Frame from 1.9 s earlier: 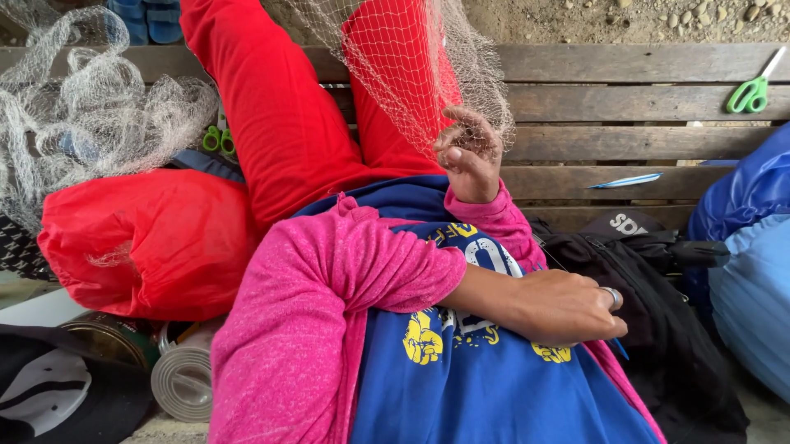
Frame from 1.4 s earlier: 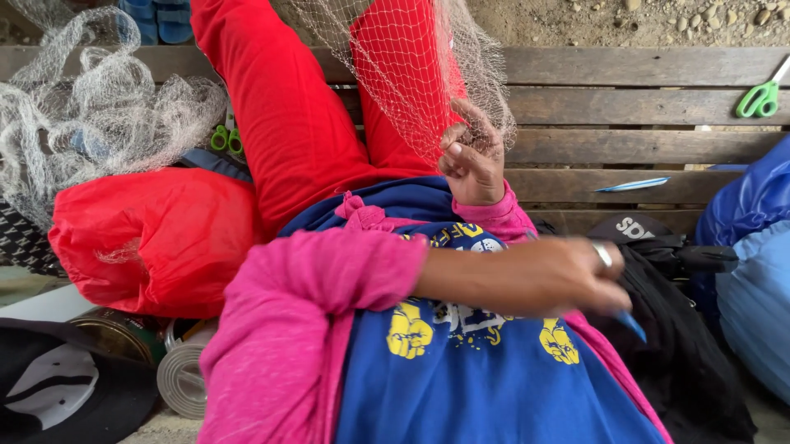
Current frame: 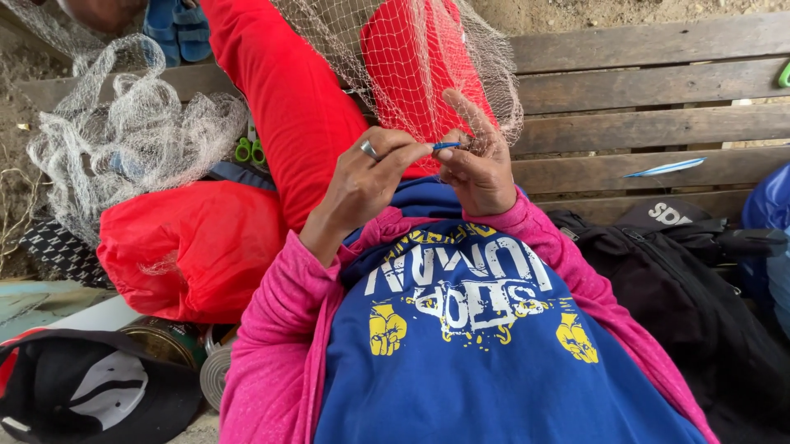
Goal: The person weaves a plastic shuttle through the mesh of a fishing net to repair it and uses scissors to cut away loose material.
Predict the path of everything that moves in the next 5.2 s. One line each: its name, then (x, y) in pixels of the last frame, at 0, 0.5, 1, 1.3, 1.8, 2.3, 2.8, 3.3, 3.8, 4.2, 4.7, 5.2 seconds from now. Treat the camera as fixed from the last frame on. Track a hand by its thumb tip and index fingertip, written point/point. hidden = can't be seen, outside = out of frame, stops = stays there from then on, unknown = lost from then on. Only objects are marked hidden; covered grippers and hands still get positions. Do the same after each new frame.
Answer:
blue plastic netting shuttle: (426, 148) (436, 138) (423, 127) (374, 130) (426, 199) (343, 188) hidden hidden hidden (477, 186) (546, 193) (530, 206)
fine mesh fishing net: (426, 68) (431, 64) (439, 57) (434, 60) (428, 65) (433, 60) (422, 72) (427, 70) (428, 61) (477, 50) (480, 56) (474, 59)
left hand: (409, 149)/(429, 147) (442, 129)/(436, 141) (403, 123)/(421, 107) (398, 121)/(413, 134) (456, 214)/(485, 218) (337, 196)/(347, 170) (403, 256)/(419, 249) (416, 247)/(436, 238) (433, 247)/(462, 219) (476, 192)/(495, 164) (522, 192)/(570, 169) (526, 206)/(559, 190)
right hand: (437, 153)/(453, 96) (435, 147)/(454, 95) (452, 133)/(461, 71) (453, 131)/(450, 79) (436, 147)/(443, 82) (427, 134)/(443, 70) (402, 151)/(407, 92) (413, 138)/(419, 88) (432, 109)/(445, 65) (531, 64)/(528, 65) (543, 75)/(539, 78) (527, 100)/(517, 99)

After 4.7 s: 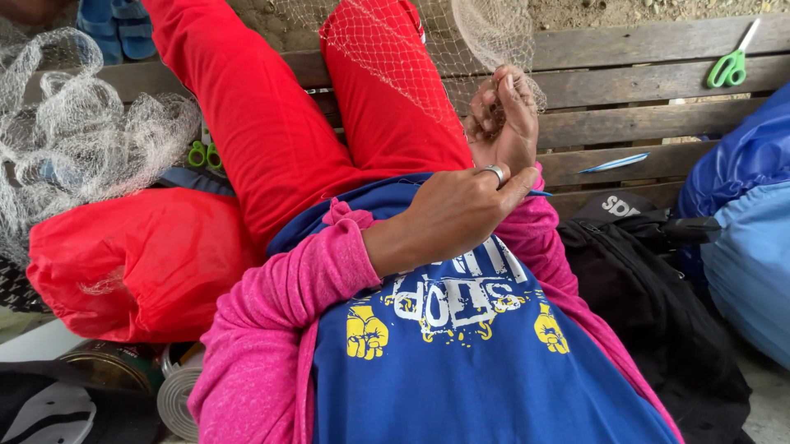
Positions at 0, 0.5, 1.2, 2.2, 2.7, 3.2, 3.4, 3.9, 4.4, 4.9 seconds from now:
blue plastic netting shuttle: (512, 191) (498, 204) hidden (413, 130) (445, 127) (454, 126) (454, 127) (273, 61) (221, 55) (257, 69)
fine mesh fishing net: (444, 59) (439, 62) (434, 65) (429, 63) (423, 62) (417, 64) (416, 63) (419, 71) stops
left hand: (490, 190)/(533, 167) (495, 205)/(524, 188) (480, 184)/(513, 168) (425, 123)/(443, 117) (442, 131)/(456, 119) (449, 132)/(465, 120) (462, 128)/(470, 115) (223, 28)/(222, 4) (152, 14)/outside (235, 67)/(253, 42)
right hand: (504, 78)/(501, 81) (491, 102)/(481, 101) (492, 106)/(488, 105) (489, 107)/(480, 108) (475, 116)/(476, 110) (461, 121)/(466, 112) (457, 130)/(457, 122) (461, 115)/(464, 118) (461, 118)/(461, 124) (444, 127)/(455, 129)

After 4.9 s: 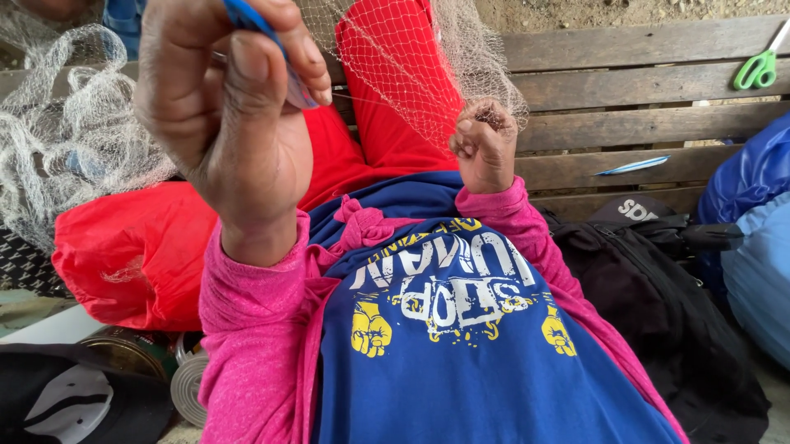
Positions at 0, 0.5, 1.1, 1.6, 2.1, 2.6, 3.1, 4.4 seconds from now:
blue plastic netting shuttle: (272, 52) (243, 47) (230, 57) (213, 124) (346, 138) (266, 147) (269, 154) (298, 157)
fine mesh fishing net: (432, 64) (429, 64) (430, 62) (433, 64) (398, 65) (325, 60) (315, 70) (370, 60)
left hand: (250, 48)/(269, 25) (207, 30)/outside (209, 44)/(231, 24) (191, 99)/(205, 93) (354, 99)/(365, 104) (263, 113)/(262, 117) (269, 119)/(270, 125) (327, 149)/(319, 140)
right hand: (459, 122)/(469, 124) (459, 119)/(467, 122) (482, 99)/(482, 103) (493, 101)/(491, 103) (459, 109)/(456, 110) (384, 84)/(385, 86) (367, 80)/(375, 89) (399, 88)/(399, 92)

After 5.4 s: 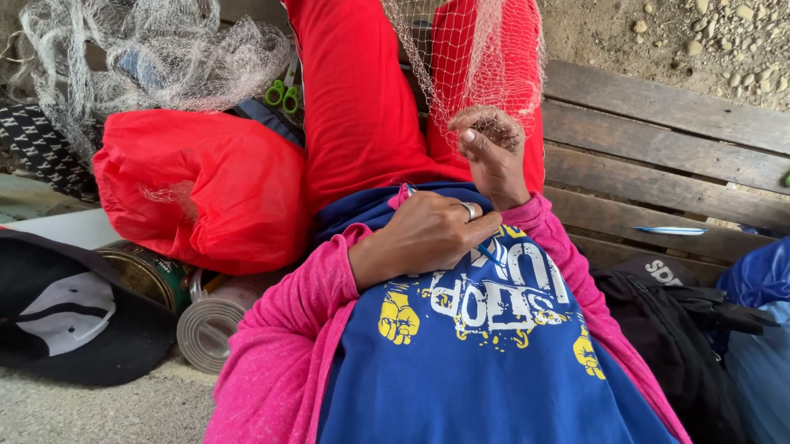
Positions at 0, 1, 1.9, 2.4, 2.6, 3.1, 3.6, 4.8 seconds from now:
blue plastic netting shuttle: hidden hidden (433, 110) (439, 99) (453, 116) (515, 266) (433, 179) hidden
fine mesh fishing net: (467, 64) (479, 64) (486, 60) (484, 59) (483, 59) (499, 50) (510, 52) (489, 55)
left hand: (479, 221)/(501, 215) (508, 216)/(535, 206) (437, 107)/(458, 98) (450, 98)/(478, 102) (466, 135)/(487, 128) (534, 275)/(538, 275) (436, 181)/(443, 152) (438, 216)/(459, 205)
right hand: (463, 131)/(461, 122) (486, 117)/(489, 116) (500, 118)/(493, 124) (497, 125)/(492, 128) (489, 133)/(487, 138) (512, 103)/(506, 107) (539, 94)/(530, 99) (498, 114)/(491, 115)

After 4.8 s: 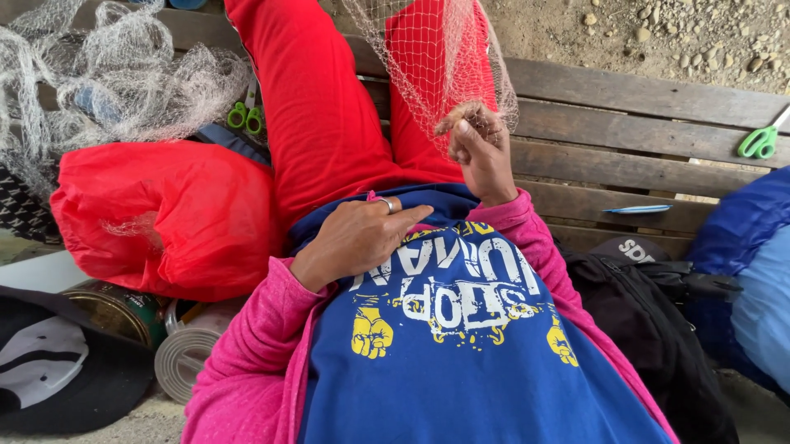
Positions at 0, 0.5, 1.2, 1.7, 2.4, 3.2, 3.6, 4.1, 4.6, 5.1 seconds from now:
fine mesh fishing net: (442, 64) (452, 64) (461, 68) (465, 65) (476, 66) (478, 63) (479, 60) (479, 67) (488, 67) (497, 71)
left hand: (411, 223)/(430, 210) (434, 230)/(457, 213) (455, 227)/(474, 210) (470, 221)/(484, 205) (480, 222)/(500, 205) (450, 182)/(467, 160) (474, 176)/(479, 177) (491, 192)/(494, 188) (229, 119)/(230, 109) (256, 124)/(245, 116)
right hand: (458, 119)/(451, 120) (440, 133)/(443, 130) (460, 128)/(463, 126) (480, 122)/(482, 120) (488, 118)/(495, 120) (511, 106)/(507, 106) (515, 107)/(513, 105) (508, 110)/(506, 110) (515, 113)/(517, 116) (525, 112)/(527, 115)

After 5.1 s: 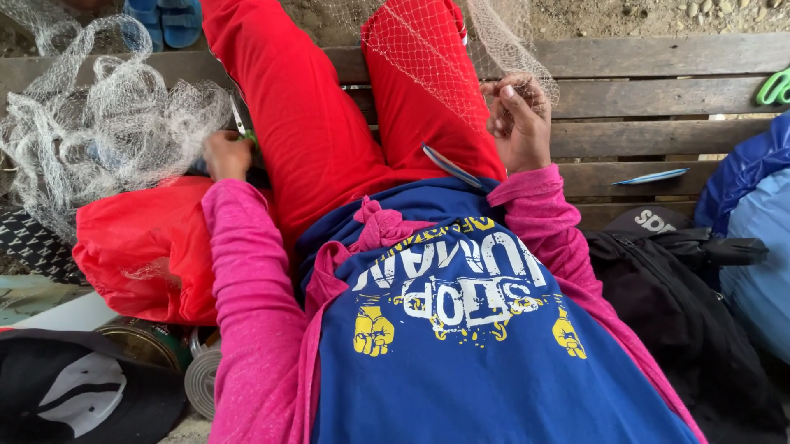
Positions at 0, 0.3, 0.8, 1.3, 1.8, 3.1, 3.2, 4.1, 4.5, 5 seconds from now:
blue plastic netting shuttle: (453, 168) (453, 168) (453, 168) (453, 168) (453, 168) (453, 168) (453, 168) (453, 168) (464, 174) (306, 59)
fine mesh fishing net: (467, 52) (465, 50) (454, 54) (451, 51) (443, 51) (441, 49) (447, 48) (484, 44) (494, 48) (424, 61)
green-handled scissors: (241, 125) (245, 122) (398, 117) (408, 110) (420, 111) (417, 119) (377, 106) (245, 134) stops
left hand: (249, 142)/(238, 136) (253, 154)/(250, 127) (368, 128)/(385, 92) (380, 113)/(403, 81) (390, 110)/(412, 80) (391, 116)/(409, 94) (359, 104)/(364, 79) (356, 131)/(357, 133) (455, 175)/(465, 168) (339, 48)/(350, 7)
right hand: (503, 88)/(505, 91) (506, 85)/(510, 89) (491, 98)/(490, 98) (484, 104)/(480, 102) (480, 109)/(474, 103) (484, 101)/(480, 101) (494, 95)/(493, 96) (536, 69)/(535, 73) (541, 72)/(538, 80) (465, 102)/(465, 98)

